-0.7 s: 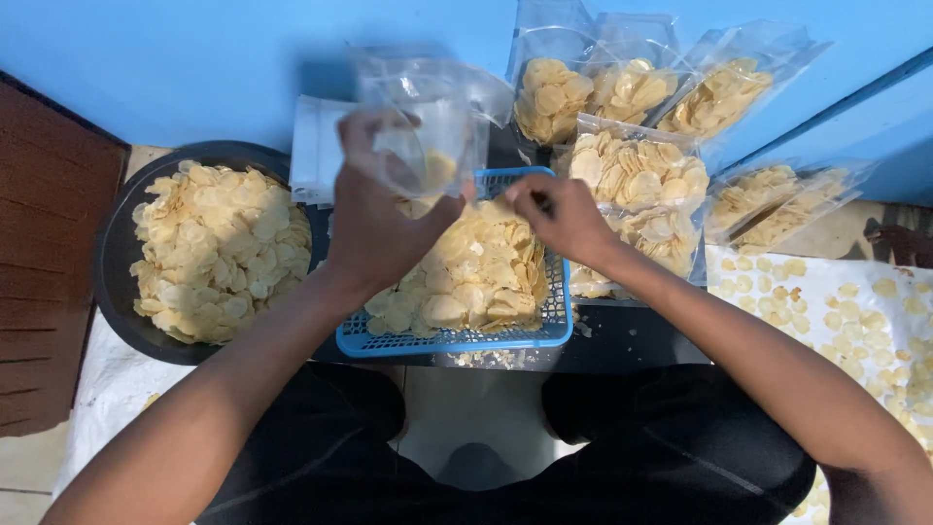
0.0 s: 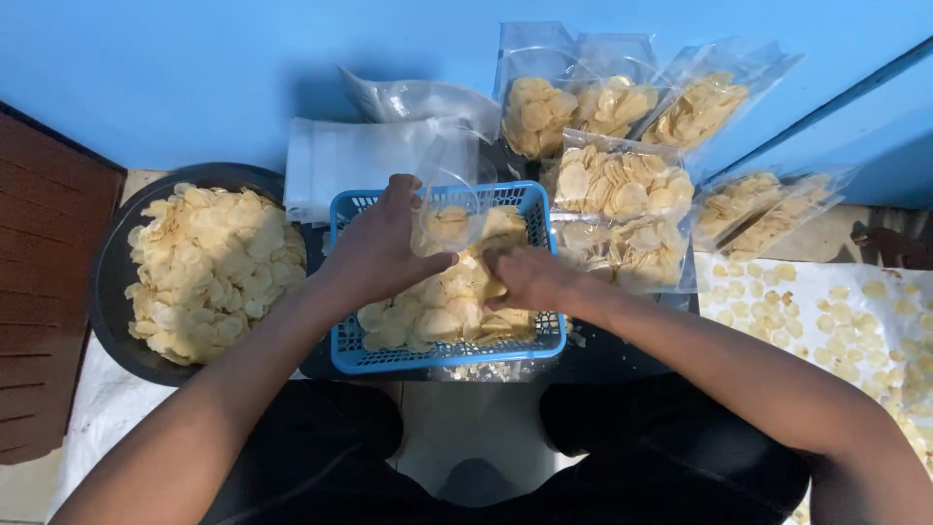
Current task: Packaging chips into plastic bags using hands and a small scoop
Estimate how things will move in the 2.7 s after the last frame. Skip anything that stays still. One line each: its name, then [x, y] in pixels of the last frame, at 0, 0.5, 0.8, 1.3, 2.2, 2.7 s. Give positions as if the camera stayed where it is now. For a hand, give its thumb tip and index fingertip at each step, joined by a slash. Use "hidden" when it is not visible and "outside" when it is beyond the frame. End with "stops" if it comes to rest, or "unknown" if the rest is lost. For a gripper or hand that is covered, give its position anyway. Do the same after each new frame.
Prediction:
small handful of chips: hidden hidden hidden hidden [486, 224] [511, 192]
left hand: [452, 259]/[418, 187] [452, 258]/[418, 185] [450, 259]/[416, 187] [449, 260]/[423, 190] [458, 249]/[424, 177] [459, 243]/[421, 161]
right hand: [487, 314]/[497, 279] [507, 272]/[509, 268] [496, 280]/[503, 281] [500, 252]/[496, 247] [487, 247]/[479, 231] [500, 208]/[511, 185]

